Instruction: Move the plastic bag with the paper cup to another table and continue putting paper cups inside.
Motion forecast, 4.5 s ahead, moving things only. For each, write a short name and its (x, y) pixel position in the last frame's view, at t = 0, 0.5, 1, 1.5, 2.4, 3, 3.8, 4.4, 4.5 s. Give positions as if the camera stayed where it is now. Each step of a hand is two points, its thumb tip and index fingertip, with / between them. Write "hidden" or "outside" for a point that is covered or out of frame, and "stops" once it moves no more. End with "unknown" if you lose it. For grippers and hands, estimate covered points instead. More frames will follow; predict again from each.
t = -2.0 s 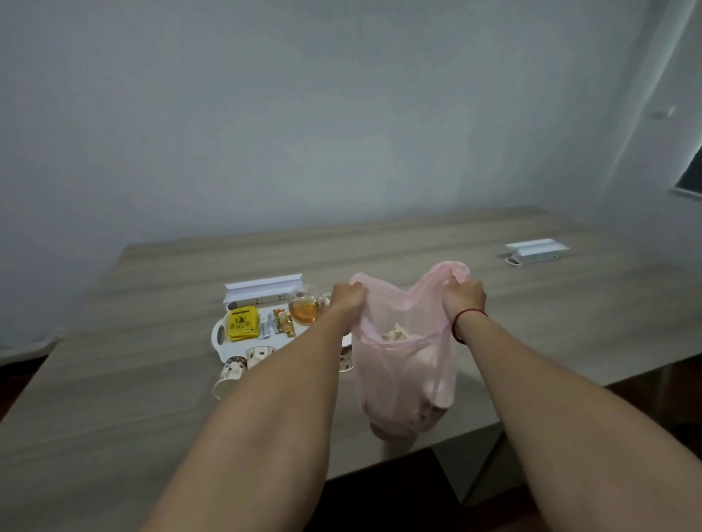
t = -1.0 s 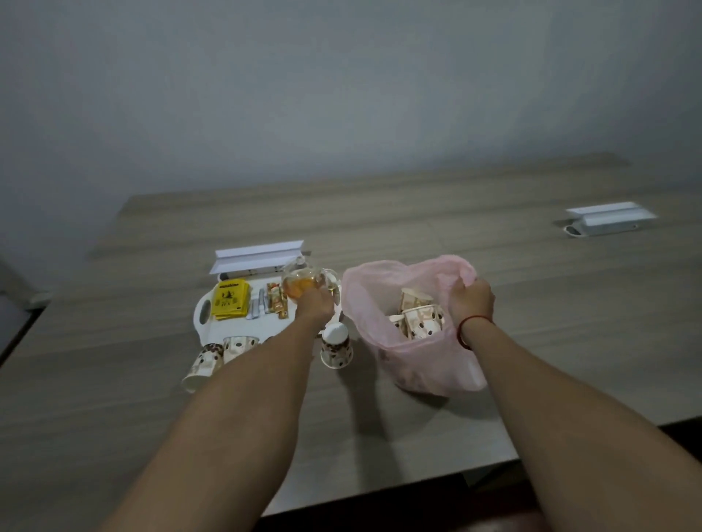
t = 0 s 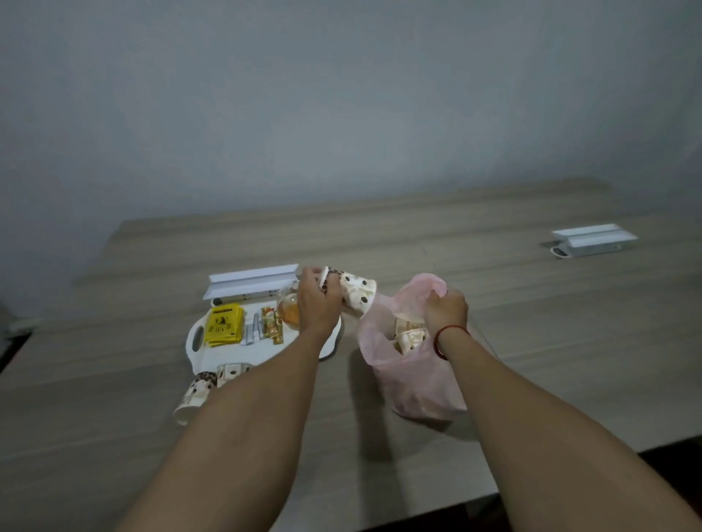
pink plastic bag: (411, 353) (412, 363) (406, 372) (358, 375) (357, 376) (353, 374) (375, 375) (385, 376) (383, 376)
patterned paper cup: (351, 290) (387, 350) (376, 371) (329, 376) hidden hidden hidden hidden hidden
patterned paper cup: (276, 382) (276, 382) (276, 382) (275, 380) (273, 377) (283, 324) (356, 348) (359, 364) (359, 364)
left hand: (332, 275)/(327, 275) (393, 335)/(382, 361) (363, 380)/(343, 380) (284, 360)/(276, 375) (292, 370)/(279, 397) (278, 323)/(285, 335) (359, 362)/(355, 343) (354, 373)/(338, 367) (351, 377)/(331, 364)
right hand: (439, 289)/(435, 297) (432, 300)/(427, 301) (419, 310)/(414, 313) (354, 313)/(353, 317) (369, 320)/(372, 330) (371, 319)/(373, 324) (373, 309)/(364, 315) (386, 312)/(380, 315) (383, 314)/(377, 318)

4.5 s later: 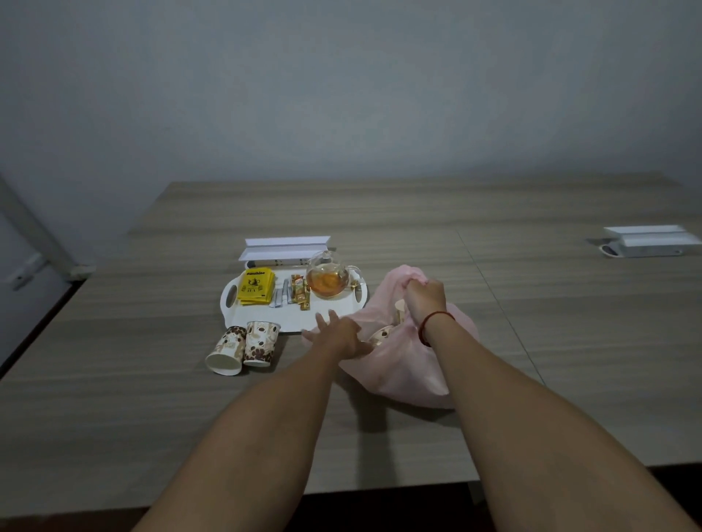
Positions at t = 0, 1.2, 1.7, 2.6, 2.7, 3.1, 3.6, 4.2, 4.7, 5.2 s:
pink plastic bag: (406, 348) (368, 340) (380, 340) (397, 348) (395, 348) (395, 349) (393, 349) (398, 343) (408, 345) (405, 345)
patterned paper cup: (261, 343) (278, 323) (342, 313) hidden hidden hidden hidden hidden hidden hidden
patterned paper cup: (227, 351) (227, 351) (227, 351) (227, 351) (227, 351) (277, 351) (279, 346) (376, 326) (393, 324) hidden
left hand: (374, 347)/(356, 333) (275, 295)/(273, 305) (329, 287)/(327, 297) (376, 349)/(387, 348) (375, 344)/(382, 345) (290, 325)/(265, 326) (295, 345)/(263, 353) (377, 320)/(376, 330) (401, 315)/(402, 327) (411, 328)/(421, 325)
right hand: (413, 288)/(406, 290) (348, 293)/(340, 299) (371, 275)/(369, 279) (403, 282)/(393, 290) (402, 284)/(393, 292) (380, 298)/(377, 300) (385, 307)/(377, 312) (412, 278)/(405, 280) (420, 283)/(413, 284) (415, 276)/(413, 280)

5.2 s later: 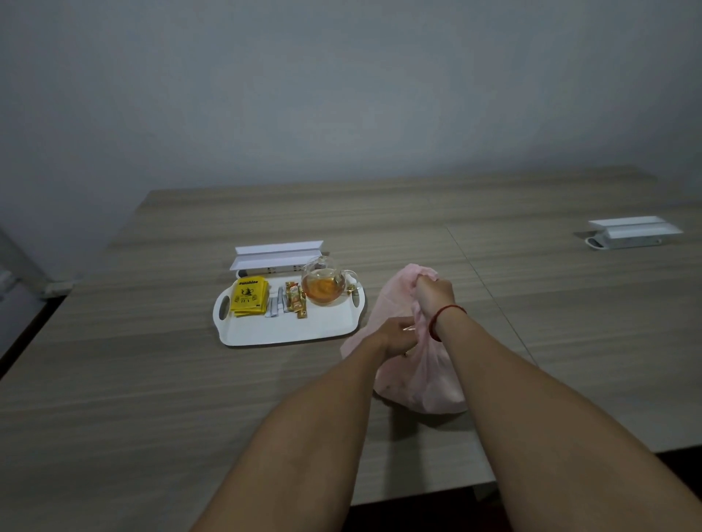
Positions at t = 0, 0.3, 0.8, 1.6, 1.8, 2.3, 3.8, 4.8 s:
pink plastic bag: (412, 351) (416, 347) (417, 349) (369, 339) (327, 340) (295, 338) (291, 357) (294, 390)
left hand: (417, 333)/(426, 328) (374, 327)/(372, 326) (352, 367)/(335, 364) (277, 287)/(273, 283) (199, 294)/(189, 299) (220, 298)/(217, 297) (171, 302)/(184, 308) (239, 322)/(234, 329)
right hand: (418, 280)/(416, 284) (431, 282)/(426, 290) (440, 285)/(441, 293) (448, 249)/(445, 264) (443, 257)/(445, 275) (338, 284)/(383, 285) (362, 280)/(346, 291) (309, 309)/(323, 313)

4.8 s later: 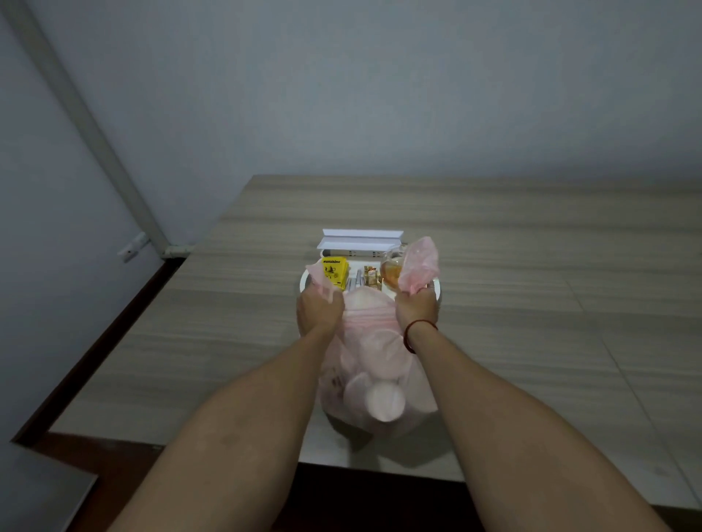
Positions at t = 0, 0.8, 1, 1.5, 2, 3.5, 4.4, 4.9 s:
pink plastic bag: (373, 356) (371, 369) (369, 371) (367, 372) (366, 368) (368, 375) (371, 376) (366, 379)
left hand: (333, 289)/(326, 295) (339, 280)/(359, 300) (343, 288)/(361, 299) (337, 289)/(356, 300) (346, 283)/(342, 306) (363, 304)/(373, 299) (367, 293)/(371, 305) (348, 299)/(366, 320)
right hand: (396, 286)/(407, 293) (392, 272)/(382, 292) (394, 290)/(380, 299) (386, 275)/(368, 297) (385, 280)/(368, 297) (377, 309)/(369, 313) (373, 293)/(362, 307) (389, 293)/(374, 306)

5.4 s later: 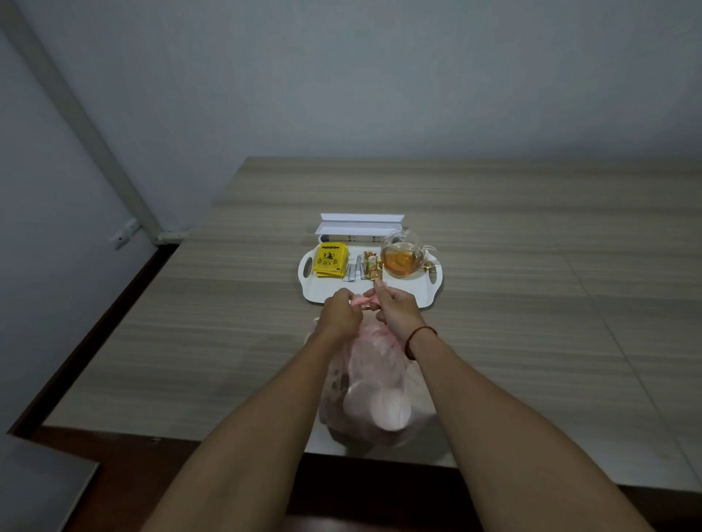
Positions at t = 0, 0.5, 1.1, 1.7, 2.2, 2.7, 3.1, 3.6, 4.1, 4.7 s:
pink plastic bag: (373, 378) (373, 374) (377, 358) (376, 365) (371, 357) stops
left hand: (354, 304)/(356, 305) (368, 298)/(368, 303) (314, 305)/(318, 315) (347, 293)/(355, 306) (331, 287)/(343, 289) (361, 307)/(374, 304) (375, 301)/(369, 293) (372, 294)/(376, 303) (371, 286)/(376, 304) (377, 302)/(370, 297)
right hand: (379, 280)/(364, 295) (388, 280)/(372, 295) (407, 285)/(395, 302) (382, 293)/(375, 303) (376, 287)/(368, 297) (391, 316)/(381, 310) (375, 296)/(369, 302) (385, 287)/(377, 307) (391, 287)/(378, 303) (389, 290)/(379, 309)

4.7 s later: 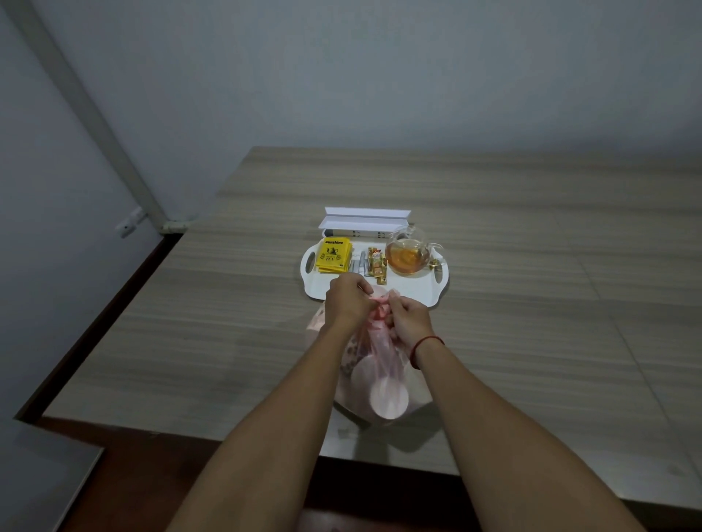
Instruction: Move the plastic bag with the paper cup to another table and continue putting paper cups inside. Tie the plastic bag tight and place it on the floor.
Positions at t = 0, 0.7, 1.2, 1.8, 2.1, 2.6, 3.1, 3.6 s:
pink plastic bag: (373, 358) (371, 363) (364, 355) (368, 355) (372, 357) (360, 367) (138, 432) outside
left hand: (379, 303)/(372, 298) (369, 303)/(374, 307) (333, 304)/(338, 299) (356, 341)/(347, 336) (350, 337)/(352, 341) (313, 336)/(318, 332) (56, 415)/(68, 410) outside
right hand: (391, 291)/(381, 311) (392, 293)/(383, 310) (395, 297)/(387, 312) (389, 331)/(392, 319) (398, 331)/(400, 337) (403, 331)/(395, 330) (176, 371)/(174, 370) outside

